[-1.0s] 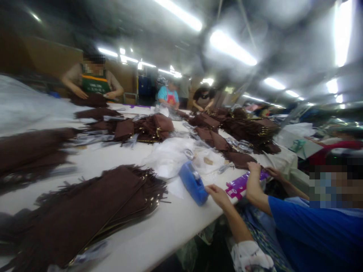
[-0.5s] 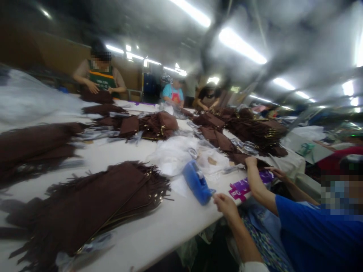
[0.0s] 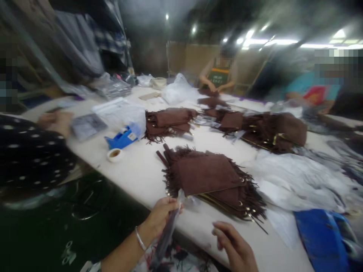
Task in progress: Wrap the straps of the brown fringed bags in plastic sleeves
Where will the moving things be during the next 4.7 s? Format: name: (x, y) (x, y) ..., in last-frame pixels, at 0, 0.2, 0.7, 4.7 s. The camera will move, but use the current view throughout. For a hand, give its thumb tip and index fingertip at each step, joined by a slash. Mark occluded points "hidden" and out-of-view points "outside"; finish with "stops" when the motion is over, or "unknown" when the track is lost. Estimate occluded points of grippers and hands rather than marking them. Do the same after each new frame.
clear plastic sleeve: (169, 227) (166, 224) (165, 224) (184, 210)
left hand: (182, 204)/(180, 203) (179, 205)/(178, 203) (177, 211)/(181, 205) (185, 201)/(186, 202)

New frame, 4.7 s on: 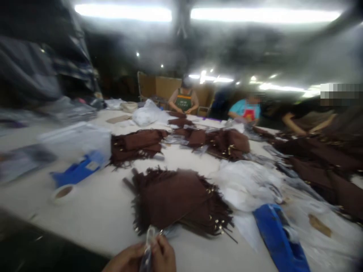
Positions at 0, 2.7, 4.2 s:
brown fringed bag: (170, 198) (178, 214) hidden
clear plastic sleeve: (149, 248) outside hidden
left hand: (149, 235)/(152, 235) (157, 223)/(160, 218) (141, 215)/(140, 216)
right hand: (153, 238)/(147, 242) (193, 216)/(192, 203) (249, 181)/(247, 178)

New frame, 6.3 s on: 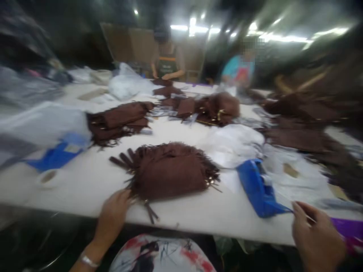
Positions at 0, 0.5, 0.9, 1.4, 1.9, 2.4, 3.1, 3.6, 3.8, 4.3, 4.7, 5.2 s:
clear plastic sleeve: hidden hidden hidden (229, 182) (229, 185) (233, 187) (217, 202) (178, 211) (149, 209) (115, 244) (126, 240) (122, 247)
left hand: (126, 205)/(128, 200) (145, 207)/(143, 206) (145, 208)/(143, 210) (143, 209)/(142, 205) (210, 215)/(213, 214) (231, 206)/(235, 195) (219, 205)/(216, 206) (173, 212)/(172, 226) (144, 214)/(145, 218) (107, 243)/(108, 247) (118, 238)/(117, 247) (114, 246)/(111, 253)

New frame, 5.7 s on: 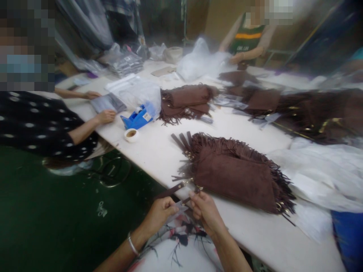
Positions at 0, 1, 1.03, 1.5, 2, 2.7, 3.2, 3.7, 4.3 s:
clear plastic sleeve: (181, 210) (185, 213) (185, 213) (189, 210) (192, 206) (196, 204) (198, 202) (198, 204) (199, 208)
left hand: (179, 207)/(175, 211) (187, 204)/(188, 207) (188, 204)/(190, 207) (190, 198)/(193, 203) (193, 189)/(195, 186) (200, 185)/(198, 189) (198, 189)/(198, 191) stops
right hand: (192, 191)/(195, 200) (192, 193)/(197, 202) (192, 193)/(196, 202) (200, 202)/(199, 208) (201, 196)/(201, 203) (205, 194)/(202, 199) (206, 192)/(203, 195) (206, 192)/(203, 196) (205, 198)/(200, 196)

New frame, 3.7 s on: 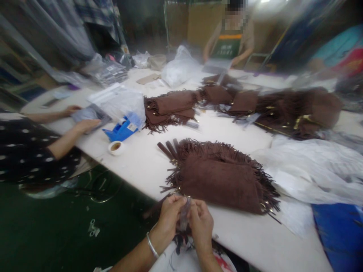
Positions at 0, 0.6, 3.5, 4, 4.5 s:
right hand: (192, 202)/(190, 205) (191, 208)/(187, 206) outside outside (245, 242)/(239, 232)

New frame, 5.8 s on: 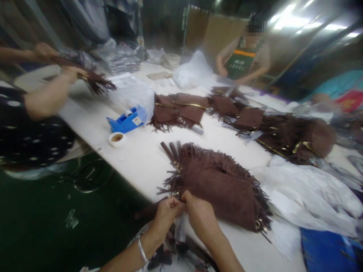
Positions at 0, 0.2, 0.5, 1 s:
right hand: (192, 206)/(185, 203) (189, 204)/(187, 202) (190, 207)/(187, 207) (187, 214)/(183, 209)

